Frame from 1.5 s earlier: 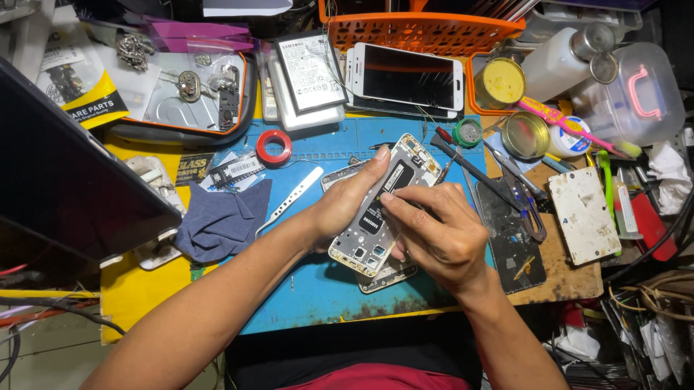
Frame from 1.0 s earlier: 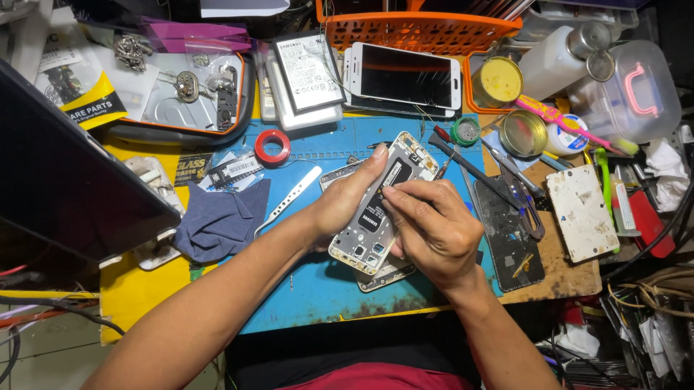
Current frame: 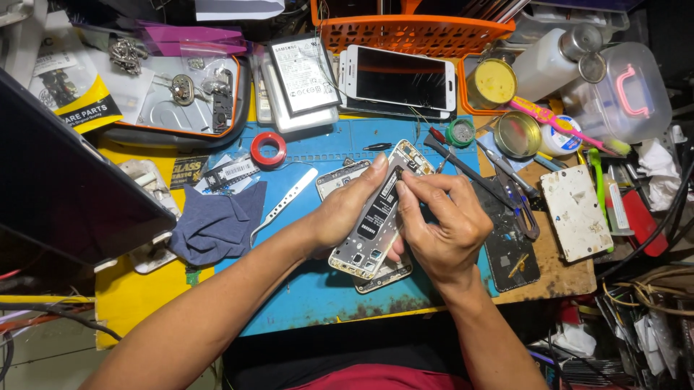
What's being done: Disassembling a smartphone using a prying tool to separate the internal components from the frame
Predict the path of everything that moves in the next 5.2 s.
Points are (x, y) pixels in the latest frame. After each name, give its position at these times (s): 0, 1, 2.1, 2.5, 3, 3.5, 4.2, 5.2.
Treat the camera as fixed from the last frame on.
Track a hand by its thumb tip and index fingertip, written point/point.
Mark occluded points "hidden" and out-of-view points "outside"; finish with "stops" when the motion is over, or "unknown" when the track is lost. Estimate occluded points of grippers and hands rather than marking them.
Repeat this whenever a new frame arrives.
Samsung phone frame with black label: (381, 209) (378, 211) (378, 210) (381, 208) (380, 208) (382, 209) (383, 237) (398, 167)
small black wiping pad: (399, 177) (395, 181) (388, 187) (383, 194) hidden hidden (445, 158) hidden
left hand: (384, 163)/(412, 220) (383, 163)/(411, 220) (386, 165)/(416, 216) (385, 169)/(413, 215) (385, 151)/(408, 193) (387, 152)/(407, 184) (406, 189)/(410, 256) (368, 169)/(385, 148)
right hand: (403, 180)/(404, 177) (397, 187)/(404, 173) (394, 195)/(395, 184) (389, 204)/(385, 196) (367, 225)/(365, 219) (368, 233)/(366, 228) (475, 188)/(451, 164) (452, 178)/(440, 177)

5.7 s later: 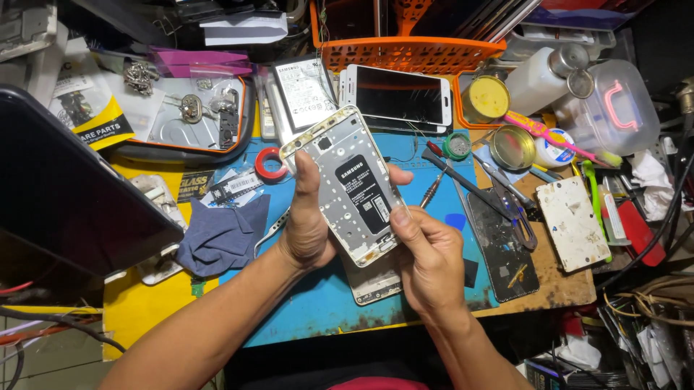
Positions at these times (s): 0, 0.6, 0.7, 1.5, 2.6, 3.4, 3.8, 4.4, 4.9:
Samsung phone frame with black label: (348, 186) (364, 200) (365, 205) (370, 208) (374, 210) stops
small black wiping pad: hidden (529, 113) (561, 67) (391, 190) (385, 190) stops
left hand: (300, 156)/(394, 165) (326, 146)/(397, 200) (331, 147)/(399, 207) (346, 150)/(409, 187) (354, 154)/(404, 182) (357, 156)/(406, 191) (358, 156)/(407, 196) (356, 158)/(408, 201) (347, 158)/(404, 202)
right hand: (397, 207)/(381, 219) (536, 124)/(550, 93) (578, 71)/(575, 60) (398, 200)/(400, 181) (387, 195)/(392, 185) (386, 197)/(390, 190) stops

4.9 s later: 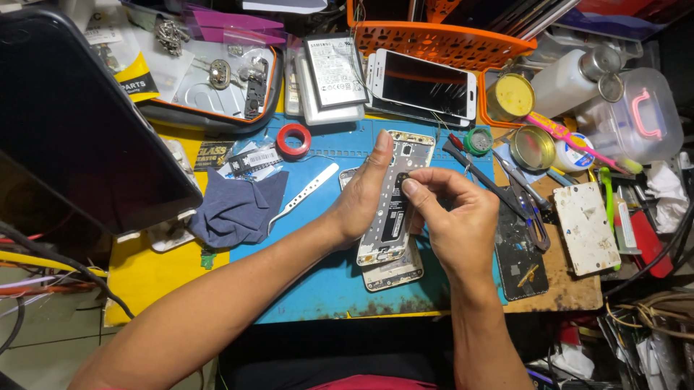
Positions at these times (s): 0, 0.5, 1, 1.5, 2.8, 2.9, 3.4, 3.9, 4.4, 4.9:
small black wiping pad: (403, 178) (403, 178) (404, 179) (574, 94) (413, 164) (406, 169) (400, 171) (398, 179) (398, 187) (395, 195)
left hand: (373, 138)/(422, 190) (375, 138)/(424, 195) (374, 142)/(422, 203) (378, 132)/(424, 211) (375, 128)/(431, 176) (374, 127)/(427, 165) (374, 128)/(425, 163) (378, 126)/(423, 161) (378, 127)/(419, 158) (381, 126)/(416, 155)
right hand: (404, 184)/(411, 178) (406, 182)/(410, 180) (407, 187)/(410, 184) (587, 102)/(588, 91) (422, 172)/(420, 163) (410, 175)/(412, 166) (402, 179)/(405, 171) (398, 187)/(400, 178) (400, 192)/(401, 187) (399, 199)/(397, 194)

